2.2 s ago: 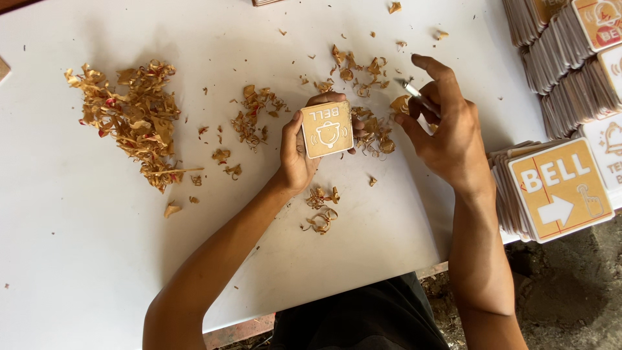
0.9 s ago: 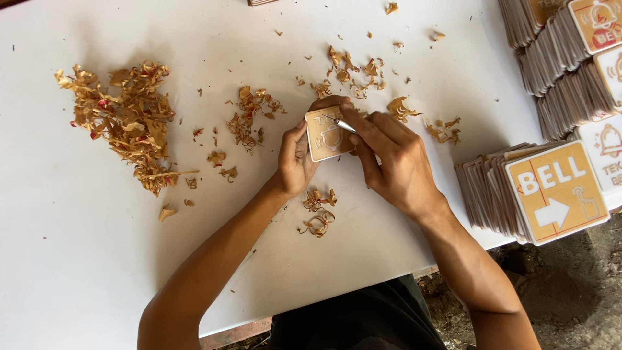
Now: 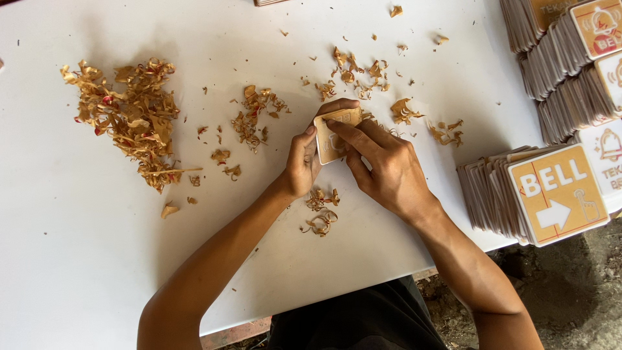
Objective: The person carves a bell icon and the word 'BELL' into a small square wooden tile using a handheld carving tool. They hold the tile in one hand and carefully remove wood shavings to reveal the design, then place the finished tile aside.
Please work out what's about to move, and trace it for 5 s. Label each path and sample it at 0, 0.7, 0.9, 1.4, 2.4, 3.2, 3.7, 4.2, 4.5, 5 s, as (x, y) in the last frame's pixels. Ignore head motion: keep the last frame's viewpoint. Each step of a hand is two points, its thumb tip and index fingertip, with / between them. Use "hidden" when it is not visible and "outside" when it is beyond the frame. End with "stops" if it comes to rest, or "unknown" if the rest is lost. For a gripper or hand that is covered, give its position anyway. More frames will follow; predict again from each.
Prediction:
small square BELL tile: (338, 134) (341, 136) (342, 138) (345, 139) (327, 129) (320, 122) (304, 119) (325, 125) (328, 126) (337, 130)
silver craft knife: hidden hidden hidden hidden (382, 117) (372, 131) (378, 134) (374, 132) (372, 130) (368, 128)
left hand: (311, 130)/(347, 104) (313, 131)/(348, 105) (317, 136)/(354, 108) (322, 139)/(361, 109) (296, 121)/(314, 79) (287, 119)/(319, 82) (270, 119)/(299, 83) (294, 126)/(325, 86) (297, 132)/(317, 106) (315, 138)/(346, 108)
right hand: (346, 145)/(327, 126) (345, 146)/(327, 131) (342, 147)/(325, 131) (345, 144)/(328, 126) (385, 122)/(373, 98) (374, 137)/(370, 88) (375, 135)/(372, 99) (362, 132)/(347, 117) (368, 130)/(352, 109) (364, 130)/(353, 106)

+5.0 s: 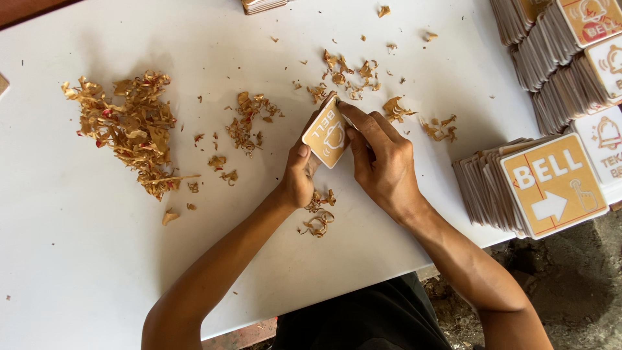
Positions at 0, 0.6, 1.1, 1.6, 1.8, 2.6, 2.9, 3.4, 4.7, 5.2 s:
small square BELL tile: (328, 131) (330, 134) (331, 134) (344, 143) (343, 149) (344, 148) (344, 148) (342, 144) (332, 120) (340, 133)
silver craft knife: (356, 127) (356, 130) (361, 118) (388, 119) (385, 121) (383, 124) (384, 123) (397, 108) (386, 123) (388, 112)
left hand: (306, 140)/(336, 109) (313, 147)/(329, 103) (311, 145)/(331, 103) (319, 151)/(329, 164) (328, 149)/(325, 170) (330, 147)/(325, 168) (331, 147)/(326, 169) (324, 145)/(323, 164) (318, 129)/(332, 136) (330, 138)/(337, 122)
right hand: (352, 129)/(339, 106) (350, 130)/(345, 107) (360, 127)/(365, 89) (360, 119)/(365, 120) (361, 123)/(365, 122) (370, 123)/(373, 131) (371, 121)/(375, 133) (380, 115)/(375, 128) (354, 128)/(374, 108) (356, 123)/(372, 102)

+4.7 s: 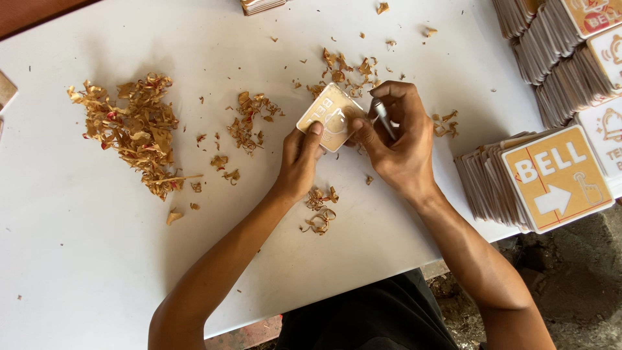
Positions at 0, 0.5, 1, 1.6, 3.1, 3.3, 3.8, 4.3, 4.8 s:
small square BELL tile: (331, 118) (340, 131) stops
silver craft knife: (385, 120) (387, 108) (355, 118) hidden hidden hidden hidden hidden (347, 129)
left hand: (318, 127)/(332, 134) (330, 136)/(337, 120) (331, 131)/(338, 96) (327, 142)/(339, 125) (334, 142)/(338, 92) (334, 140)/(340, 94) (330, 140)/(339, 97) stops
right hand: (353, 125)/(372, 105) (355, 120)/(371, 99) (355, 118)/(344, 106) (342, 134)/(327, 128) (345, 128)/(329, 118) (347, 131)/(332, 122) (342, 132)/(326, 125) (338, 136)/(326, 130) (343, 127)/(330, 118)

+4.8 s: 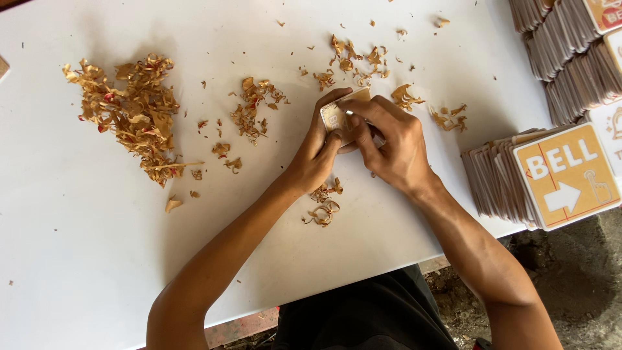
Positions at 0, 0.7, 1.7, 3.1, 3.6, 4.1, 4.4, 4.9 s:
small square BELL tile: (346, 118) (346, 115) (352, 117) (357, 123) (344, 121) (350, 114) stops
silver craft knife: (359, 118) hidden hidden (390, 95) (370, 114) hidden hidden hidden
left hand: (341, 130)/(347, 85) (339, 129)/(345, 87) (347, 135)/(353, 95) (347, 134)/(356, 95) (340, 127)/(342, 87) (342, 129)/(349, 88) (347, 131)/(356, 90) (340, 128)/(347, 88)
right hand: (354, 116)/(341, 106) (348, 123)/(337, 116) (347, 126)/(337, 119) (359, 113)/(380, 77) (361, 115)/(355, 95) (356, 116)/(346, 112) stops

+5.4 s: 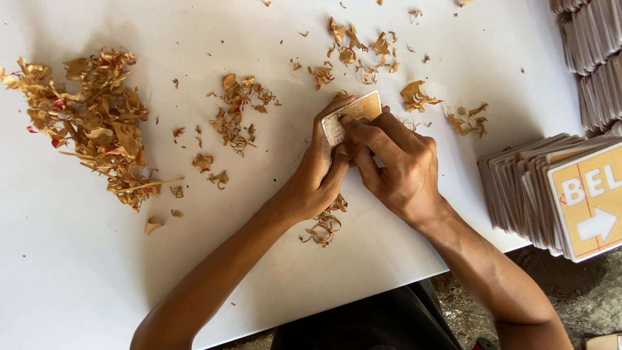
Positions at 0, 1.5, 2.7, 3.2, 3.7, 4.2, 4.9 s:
small square BELL tile: (352, 121) (363, 144) (347, 126) stops
left hand: (341, 143)/(349, 92) (354, 156)/(367, 120) (342, 141)/(347, 101) (341, 143)/(344, 101) (340, 139)/(342, 97) (338, 137)/(342, 94) (343, 141)/(346, 99)
right hand: (355, 131)/(346, 130) (401, 113)/(426, 92) (360, 133)/(354, 119) (359, 132)/(353, 119) (358, 131)/(346, 124) (364, 130)/(348, 121) (364, 133)/(353, 132)

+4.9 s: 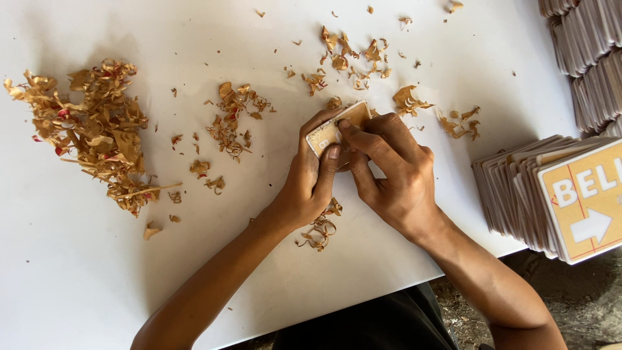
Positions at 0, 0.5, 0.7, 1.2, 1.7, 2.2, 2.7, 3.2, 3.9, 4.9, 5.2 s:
small square BELL tile: (340, 132) (342, 135) (346, 140) (342, 134) (345, 136) (343, 136) (341, 130) (342, 137) (326, 137) (340, 156) (347, 159)
silver craft knife: hidden hidden (368, 139) hidden hidden hidden hidden (391, 127) outside (371, 139) (378, 143)
left hand: (334, 146)/(335, 105) (339, 151)/(340, 111) (344, 154)/(345, 117) (333, 147)/(336, 111) (334, 150)/(340, 113) (333, 148)/(339, 111) (334, 145)/(338, 106) (333, 146)/(335, 110) (321, 142)/(323, 110) (316, 145)/(321, 150) (321, 152)/(327, 157)
right hand: (353, 138)/(342, 137) (352, 136)/(337, 133) (367, 135)/(353, 124) (348, 145)/(329, 136) (343, 147)/(329, 140) (343, 149)/(327, 145) (340, 147)/(325, 143) (392, 133)/(394, 104) (438, 309)/(397, 197) (324, 152)/(323, 131) (334, 151)/(330, 134)

